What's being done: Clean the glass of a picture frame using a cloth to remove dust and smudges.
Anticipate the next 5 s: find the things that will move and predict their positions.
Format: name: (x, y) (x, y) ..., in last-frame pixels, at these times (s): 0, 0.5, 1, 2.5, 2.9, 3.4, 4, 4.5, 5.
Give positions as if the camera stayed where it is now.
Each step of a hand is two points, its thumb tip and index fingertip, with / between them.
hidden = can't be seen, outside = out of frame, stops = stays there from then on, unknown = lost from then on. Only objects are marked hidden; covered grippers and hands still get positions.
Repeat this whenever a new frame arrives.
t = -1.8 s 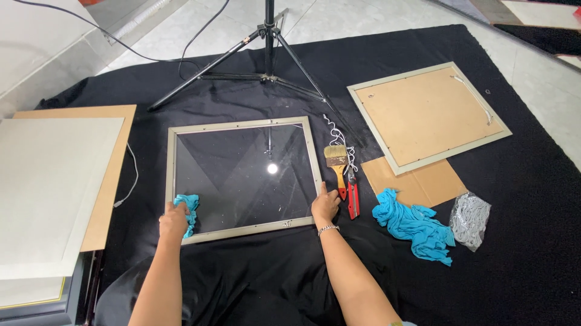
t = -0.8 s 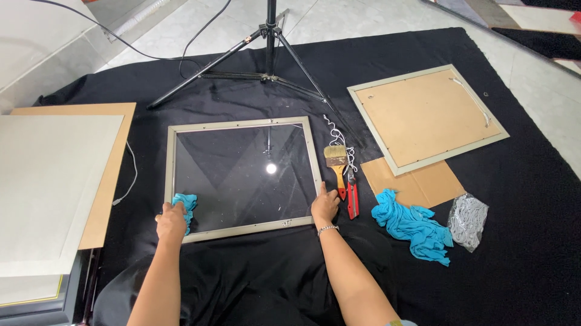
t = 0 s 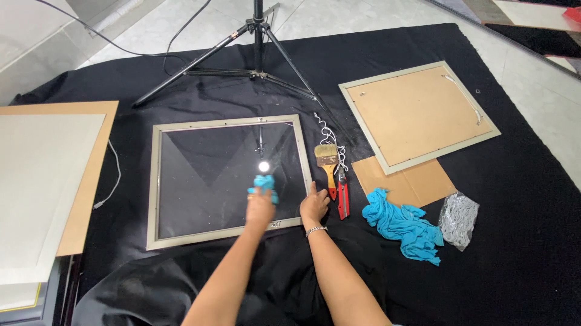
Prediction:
small turquoise cleaning cloth: (264, 187) (275, 196) (178, 207) (181, 202) (176, 205) (183, 207) (291, 195) (290, 196) (298, 201)
left hand: (271, 205)/(270, 192) (265, 204)/(272, 203) (166, 219)/(175, 215) (176, 215)/(180, 212) (177, 221)/(179, 219) (189, 219)/(185, 214) (295, 212)/(297, 186) (158, 215)/(138, 203) (150, 211)/(130, 211)
right hand: (309, 196)/(313, 183) (310, 194)/(314, 181) (310, 194)/(314, 180) (308, 193)/(312, 180) (307, 193)/(310, 180) (310, 196)/(311, 184) (310, 195)/(310, 183) (273, 204)/(278, 188) (291, 204)/(300, 198)

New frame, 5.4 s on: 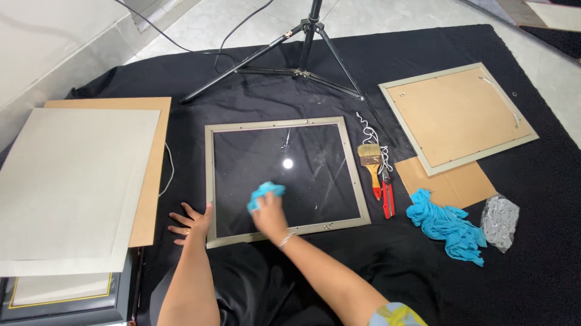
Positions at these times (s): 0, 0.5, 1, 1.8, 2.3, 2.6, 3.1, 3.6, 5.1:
small turquoise cleaning cloth: (265, 194) (270, 196) (325, 174) (282, 172) (326, 165) (252, 176) (257, 175) (339, 160) (292, 145)
right hand: (252, 210)/(256, 200) (268, 197)/(268, 197) (323, 185)/(324, 174) (289, 178)/(282, 172) (321, 178)/(324, 166) (253, 191)/(251, 180) (263, 183)/(259, 179) (337, 171)/(340, 158) (286, 161)/(287, 149)

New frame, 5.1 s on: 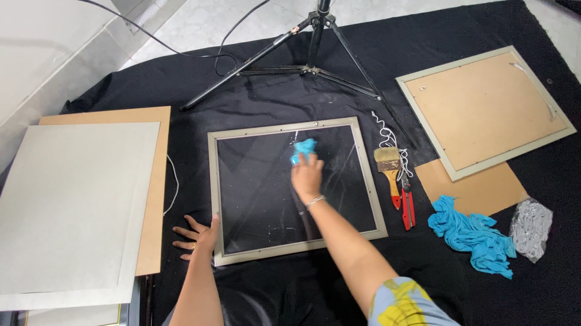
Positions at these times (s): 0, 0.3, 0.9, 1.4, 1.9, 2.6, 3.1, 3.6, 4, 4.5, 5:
small turquoise cleaning cloth: (303, 150) (226, 170) (225, 162) (341, 138) (300, 139) (344, 139) (295, 139) (261, 140) (282, 157) (293, 181) (293, 175)
right hand: (297, 168)/(298, 155) (227, 190)/(221, 177) (231, 161)/(226, 161) (351, 139)/(344, 136) (298, 152)/(301, 142) (345, 130)/(347, 125) (295, 136)/(295, 132) (241, 141)/(240, 145) (279, 154)/(281, 148) (286, 165)/(285, 158) (296, 172)/(290, 159)

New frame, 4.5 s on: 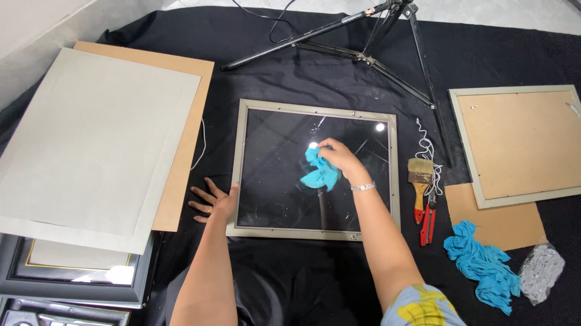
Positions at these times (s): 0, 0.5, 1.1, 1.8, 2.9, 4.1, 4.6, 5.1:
small turquoise cleaning cloth: (320, 170) (320, 164) (374, 146) (320, 135) (378, 160) (382, 182) (273, 181) (313, 183)
right hand: (317, 153)/(316, 146) (323, 162)/(321, 147) (386, 136)/(394, 127) (315, 122)/(320, 118) (375, 161)/(380, 151) (385, 183)/(389, 171) (261, 189)/(260, 172) (313, 182)/(310, 180)

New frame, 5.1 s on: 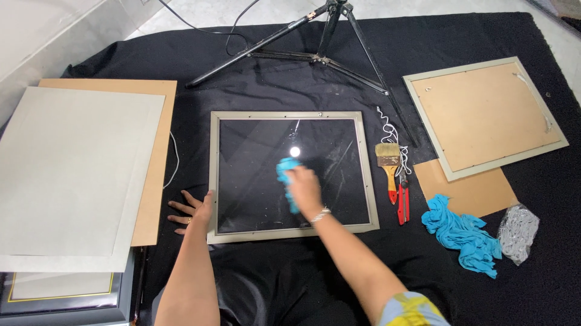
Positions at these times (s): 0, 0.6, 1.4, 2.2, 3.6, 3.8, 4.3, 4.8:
small turquoise cleaning cloth: (288, 179) (321, 182) (298, 188) (245, 191) (355, 208) (325, 208) (237, 217) (303, 213)
right hand: (287, 179)/(285, 177) (312, 179)/(310, 174) (301, 192)/(296, 187) (235, 194)/(235, 194) (357, 214)/(356, 215) (323, 214)/(322, 217) (224, 225)/(224, 225) (307, 221)/(307, 222)

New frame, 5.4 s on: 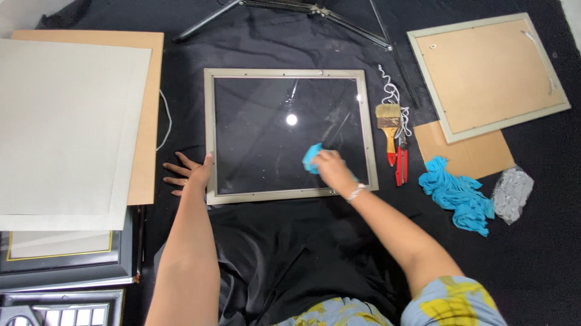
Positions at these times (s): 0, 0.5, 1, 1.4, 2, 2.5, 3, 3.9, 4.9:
small turquoise cleaning cloth: (313, 158) (231, 155) (354, 141) (324, 133) (225, 135) (351, 121) (277, 115) (346, 107) (230, 97)
right hand: (317, 167)/(314, 166) (222, 163)/(218, 162) (358, 139)/(355, 131) (316, 137)/(317, 127) (226, 140)/(219, 128) (353, 115)/(357, 102) (269, 119)/(269, 106) (350, 101)/(354, 89) (229, 87)/(221, 80)

